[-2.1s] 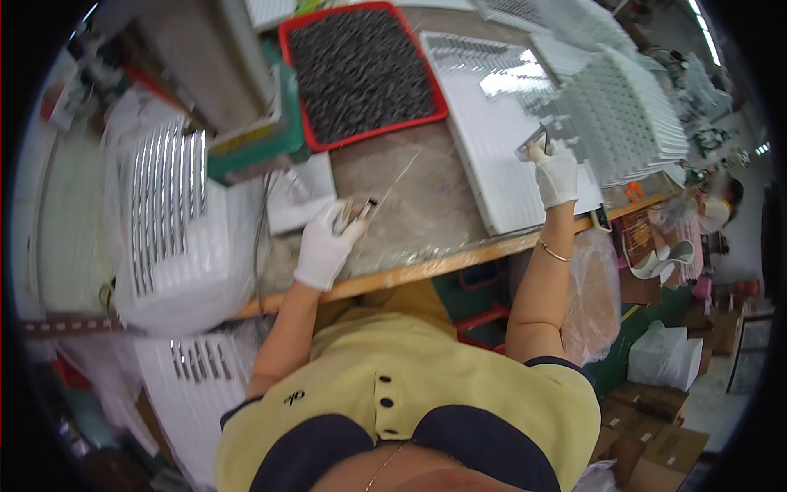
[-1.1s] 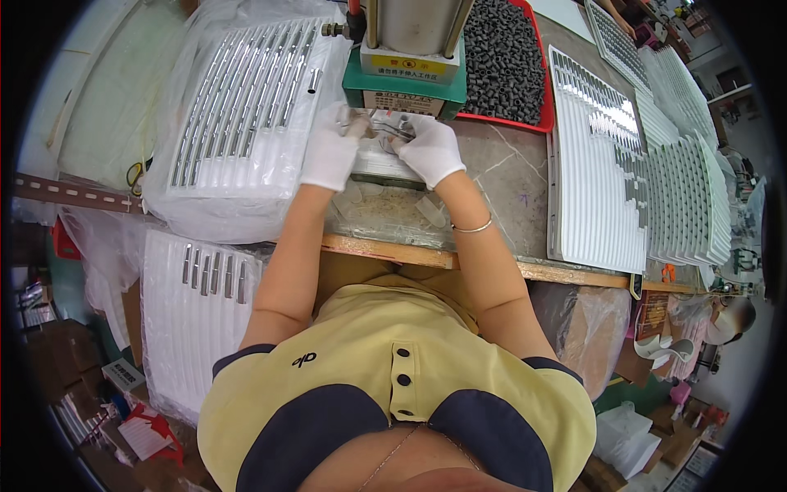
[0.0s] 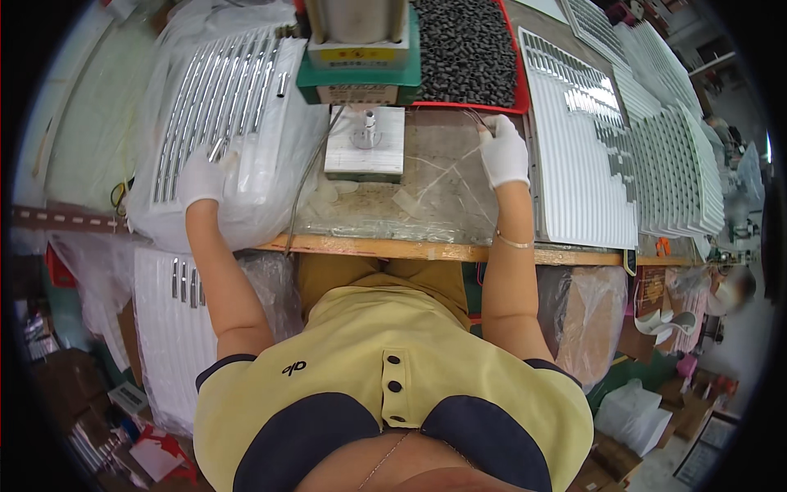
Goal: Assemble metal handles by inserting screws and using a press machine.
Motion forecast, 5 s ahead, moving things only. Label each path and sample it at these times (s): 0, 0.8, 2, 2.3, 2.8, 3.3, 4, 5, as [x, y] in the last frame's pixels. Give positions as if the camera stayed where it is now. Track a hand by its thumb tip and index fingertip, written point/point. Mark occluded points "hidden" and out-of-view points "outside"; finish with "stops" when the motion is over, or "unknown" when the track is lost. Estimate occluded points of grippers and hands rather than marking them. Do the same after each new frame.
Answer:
metal tweezers: [478, 119] [450, 156] [460, 160] [430, 163] [376, 128] [413, 138] [482, 135] [476, 131]
bunch of chrome handle tubes: [218, 150] [395, 160] [400, 166] [375, 168] [327, 120] [330, 160] [175, 173] [364, 161]
short chrome sleeve: hidden hidden [432, 161] [420, 152] [361, 125] hidden hidden hidden
left hand: [227, 153]/[205, 144] [416, 174]/[409, 157] [421, 181]/[415, 166] [407, 181]/[395, 164] [347, 122]/[340, 120] [348, 165]/[348, 162] [200, 170]/[175, 159] [386, 174]/[369, 162]
right hand: [480, 126]/[486, 123] [468, 163]/[466, 154] [446, 167]/[451, 150] [406, 171]/[411, 156] [371, 135]/[382, 121] [392, 150]/[402, 123] [481, 148]/[489, 143] [464, 133]/[463, 130]

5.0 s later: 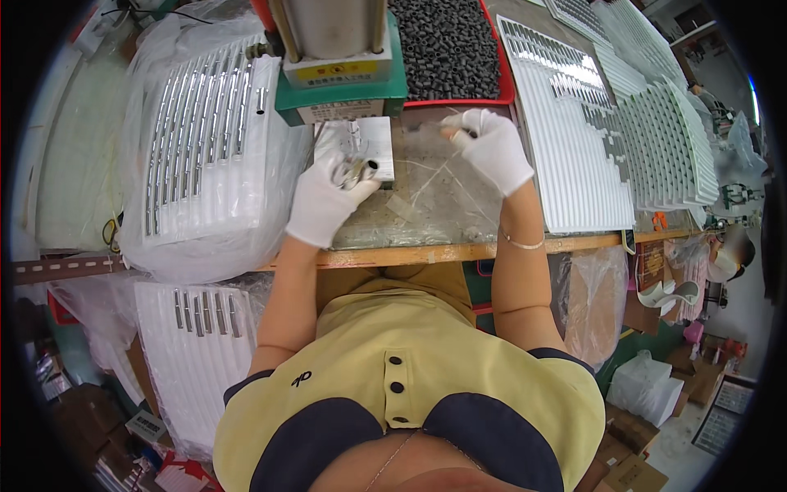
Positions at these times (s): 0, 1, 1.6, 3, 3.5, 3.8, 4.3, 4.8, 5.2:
metal tweezers: [460, 129] [462, 174] hidden [378, 143] [394, 170] [450, 140] [438, 93] [447, 109] [440, 162]
bunch of chrome handle tubes: [349, 172] [415, 180] [402, 170] [293, 166] [361, 199] [176, 188] [144, 226] [314, 168] [394, 169]
left hand: [373, 183]/[354, 172] [437, 194]/[422, 181] [422, 185]/[412, 172] [317, 175]/[312, 169] [364, 205]/[348, 193] [197, 187]/[176, 178] [156, 229]/[140, 216] [339, 174]/[326, 163] [412, 175]/[401, 163]
right hand: [448, 133]/[446, 129] [478, 179]/[473, 170] [557, 96]/[565, 98] [359, 156]/[374, 123] [369, 184]/[378, 173] [459, 150]/[457, 146] [444, 95]/[451, 98] [438, 112]/[434, 110] [457, 159]/[460, 157]

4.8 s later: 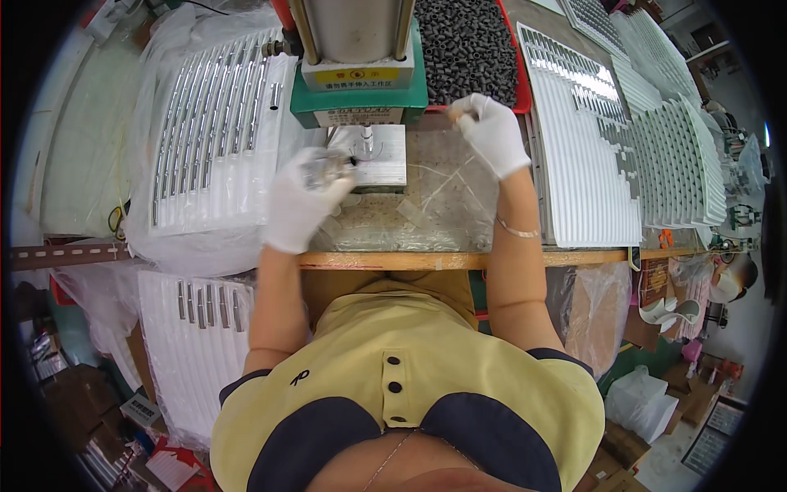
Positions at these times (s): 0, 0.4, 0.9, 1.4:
metal tweezers: [465, 114] [455, 170] [568, 101] [434, 157]
bunch of chrome handle tubes: [326, 167] [407, 173] [389, 177] [387, 171]
left hand: [351, 176]/[338, 163] [425, 180]/[415, 167] [411, 188]/[403, 176] [410, 186]/[400, 168]
right hand: [455, 117]/[451, 115] [472, 168]/[476, 166] [566, 101]/[581, 109] [419, 169]/[430, 164]

